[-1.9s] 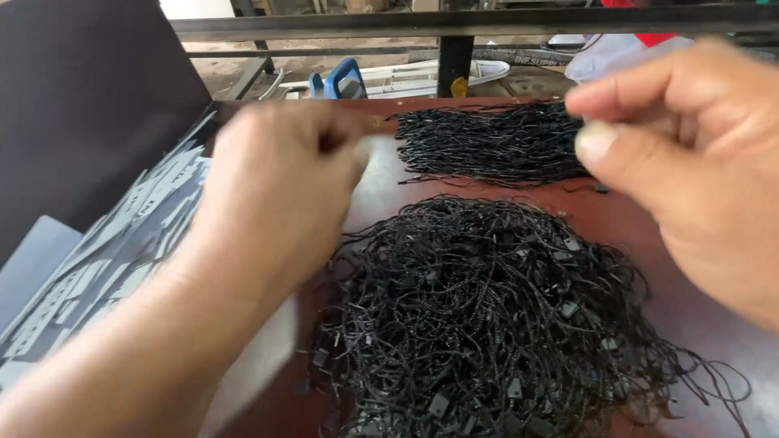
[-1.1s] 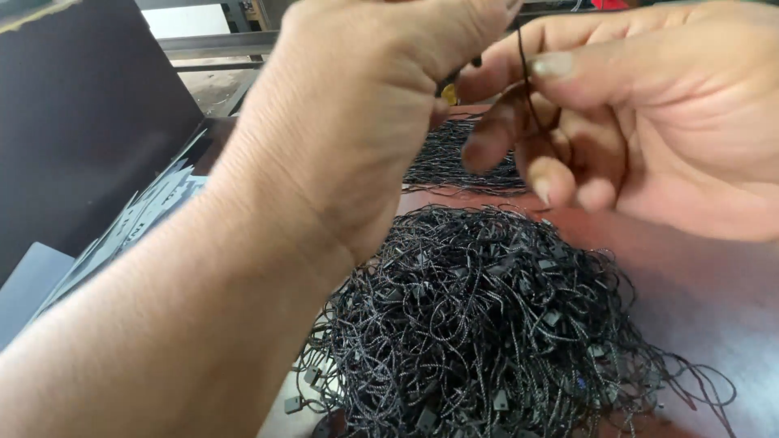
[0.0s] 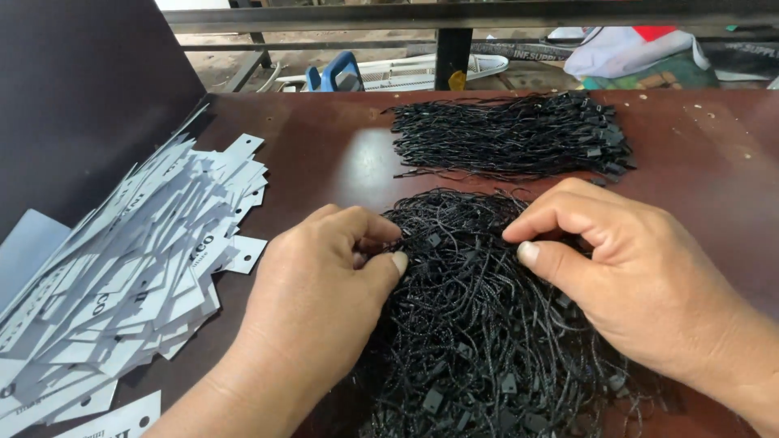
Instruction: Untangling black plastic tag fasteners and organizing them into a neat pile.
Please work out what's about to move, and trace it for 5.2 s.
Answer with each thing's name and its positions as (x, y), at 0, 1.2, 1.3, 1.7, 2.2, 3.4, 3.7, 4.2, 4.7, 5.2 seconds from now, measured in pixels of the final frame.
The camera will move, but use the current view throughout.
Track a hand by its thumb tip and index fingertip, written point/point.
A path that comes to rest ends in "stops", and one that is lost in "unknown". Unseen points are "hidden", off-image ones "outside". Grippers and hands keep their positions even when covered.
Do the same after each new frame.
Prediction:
black string tag fastener: hidden (542, 112) (550, 105) (530, 144) (571, 122) (522, 121) (519, 131) hidden hidden hidden
left hand: (396, 260)/(400, 245) (449, 37)/(466, 83) (479, 23)/(503, 82) (557, 148)/(518, 137) (554, 178)/(554, 195) (424, 122)/(425, 130) (421, 130)/(423, 135) (444, 179)/(437, 184) (433, 210)/(433, 213) (424, 202)/(421, 216)
right hand: (529, 248)/(509, 248) (531, 80)/(509, 103) (545, 56)/(517, 81) (524, 98)/(501, 146) (750, 66)/(731, 36) (620, 112)/(614, 109) (616, 121)/(605, 111) (613, 193)/(583, 193) (586, 234)/(568, 218) (569, 200)/(550, 190)

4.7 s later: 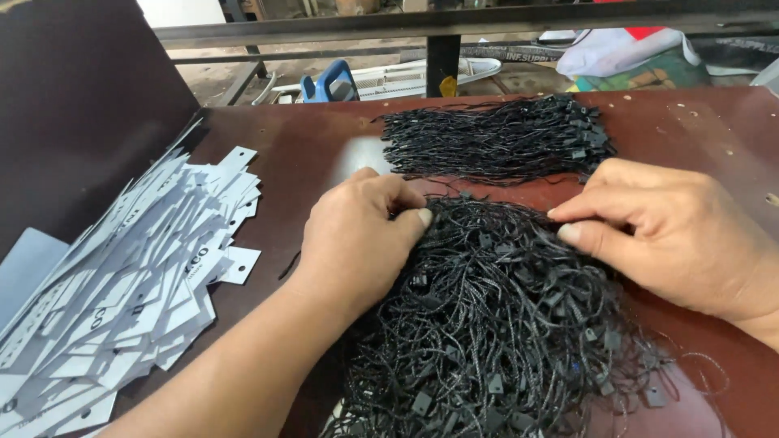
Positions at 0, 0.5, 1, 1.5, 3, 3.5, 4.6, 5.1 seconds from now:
black string tag fastener: hidden hidden (508, 212) (492, 183) (619, 52) (520, 138) (516, 109) (497, 189)
left hand: (420, 214)/(420, 217) (411, 206)/(408, 220) (411, 207)/(411, 221) (419, 166)/(407, 202) (600, 51)/(563, 114) (569, 37)/(554, 42) (495, 115)/(497, 133) (387, 167)/(403, 179)
right hand: (569, 233)/(552, 218) (548, 200)/(528, 191) (528, 212)/(516, 227) (566, 180)/(571, 219) (663, 65)/(576, 18) (667, 10)/(625, 32) (678, 42)/(649, 27) (593, 180)/(590, 188)

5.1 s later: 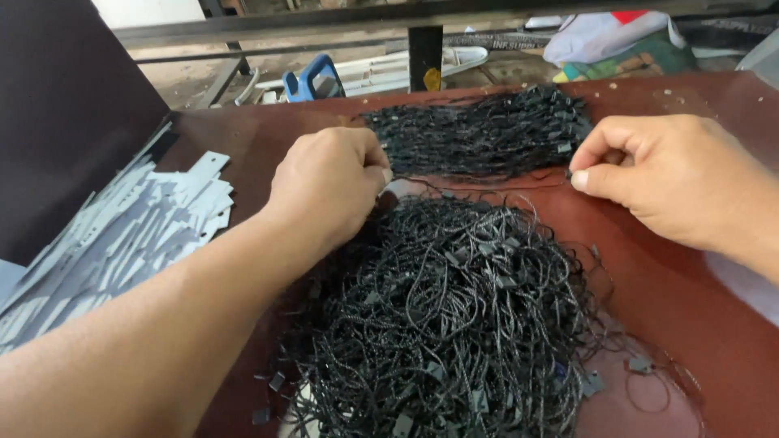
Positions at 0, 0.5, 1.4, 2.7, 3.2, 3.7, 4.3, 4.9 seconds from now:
black string tag fastener: (482, 186) (478, 167) hidden hidden hidden hidden hidden hidden
black string tag fastener: hidden hidden (430, 191) (495, 71) (508, 66) (542, 52) (480, 111) (468, 111)
left hand: (365, 167)/(382, 178) (369, 160)/(381, 170) (397, 197)/(411, 197) (475, 72)/(469, 52) (472, 73)/(481, 47) (496, 63)/(501, 34) (364, 121)/(378, 133) (364, 122)/(380, 133)
right hand: (581, 173)/(579, 181) (575, 161)/(579, 167) (456, 185)/(449, 185) (518, 77)/(491, 79) (599, 17)/(591, 50) (584, 51)/(561, 71) (585, 90)/(574, 106) (557, 97)/(558, 104)

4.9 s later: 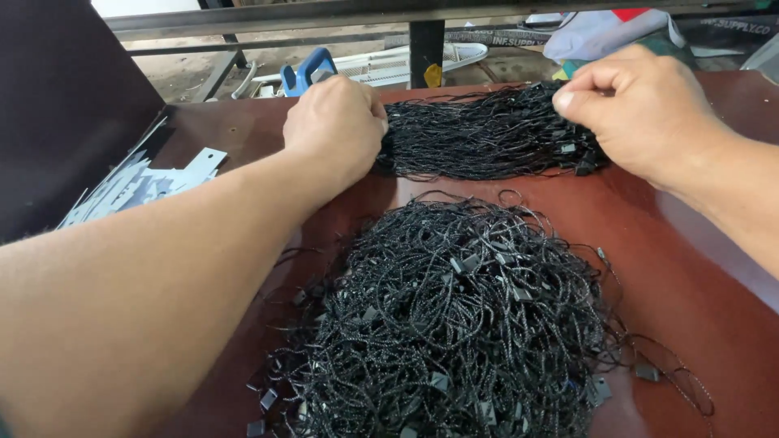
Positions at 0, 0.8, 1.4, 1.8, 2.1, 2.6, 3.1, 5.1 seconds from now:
black string tag fastener: hidden (566, 243) (591, 242) (603, 236) (603, 238) (585, 243) (607, 229) (532, 74)
left hand: (367, 122)/(382, 134) (444, 252)/(434, 243) (438, 254)/(424, 266) (436, 253)/(423, 266) (437, 254)/(423, 265) (436, 253)/(425, 266) (462, 266)/(434, 251) (376, 119)/(381, 149)
right hand: (563, 100)/(564, 107) (590, 246)/(566, 247) (609, 241)/(598, 238) (622, 218)/(601, 214) (631, 213)/(612, 222) (596, 238)/(586, 226) (634, 211)/(623, 194) (688, 35)/(689, 23)

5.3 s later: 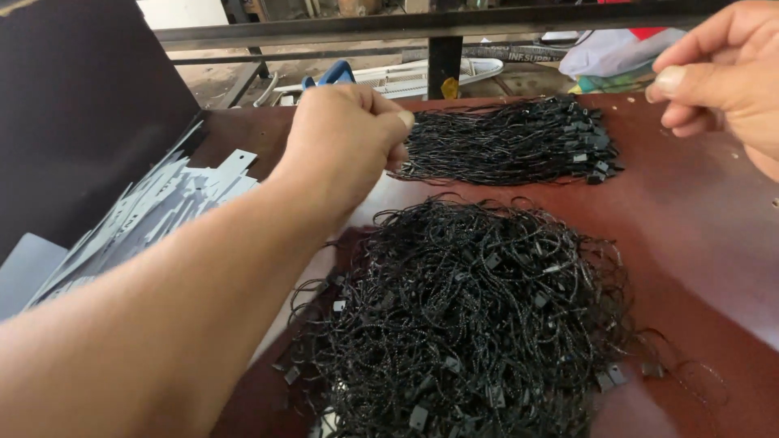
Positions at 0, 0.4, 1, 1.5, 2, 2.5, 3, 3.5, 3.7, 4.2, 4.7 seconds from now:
black string tag fastener: (531, 103) (495, 120) hidden hidden hidden hidden hidden hidden hidden hidden hidden
black string tag fastener: hidden hidden hidden hidden hidden hidden hidden hidden (605, 267) (640, 246) (649, 197)
left hand: (401, 124)/(400, 139) (395, 125)/(400, 131) (375, 132)/(400, 125) (437, 224)/(441, 228) (445, 225)/(446, 222) (438, 224)/(447, 233) (524, 177)/(502, 140) (507, 224)/(508, 223) (496, 239)/(494, 237) (497, 240)/(492, 237) (500, 238)/(502, 234)
right hand: (656, 75)/(664, 64) (590, 110)/(592, 104) (612, 105)/(600, 92) (611, 238)/(599, 239) (601, 245)/(595, 244) (644, 232)/(621, 233) (682, 169)/(663, 138) (627, 252)/(601, 233) (617, 273)/(614, 275) (669, 241)/(644, 232) (679, 174)/(649, 167)

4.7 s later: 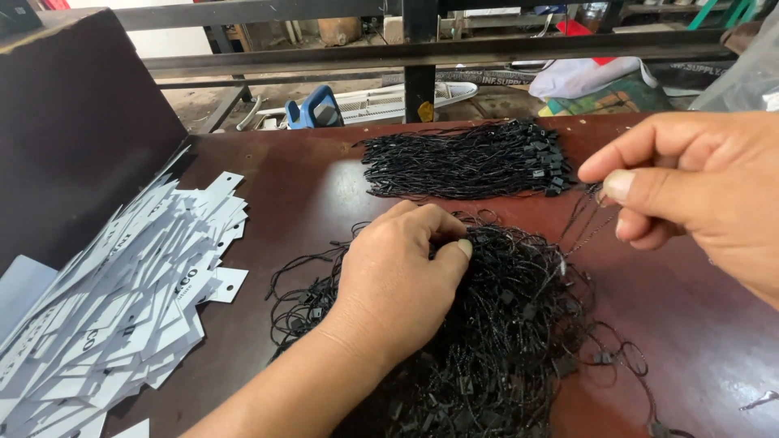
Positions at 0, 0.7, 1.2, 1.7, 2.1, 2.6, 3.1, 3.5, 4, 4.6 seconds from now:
black string tag fastener: hidden hidden hidden hidden (554, 267) (568, 258) (578, 253) (603, 255) (577, 202) (555, 205)
left hand: (461, 245)/(464, 242) (460, 253)/(458, 248) (459, 254)/(456, 248) (461, 255)/(456, 247) (461, 255)/(456, 249) (463, 256)/(458, 248) (461, 255)/(456, 248) (458, 245)/(466, 236) (588, 227)/(574, 218) (546, 195)/(544, 223)
right hand: (605, 187)/(582, 181) (556, 278)/(560, 266) (550, 300)/(542, 278) (554, 290)/(531, 262) (573, 276)/(577, 276) (578, 257)/(563, 242) (583, 246)/(587, 236) (607, 234)/(601, 213) (582, 175)/(585, 137) (559, 198)/(530, 180)

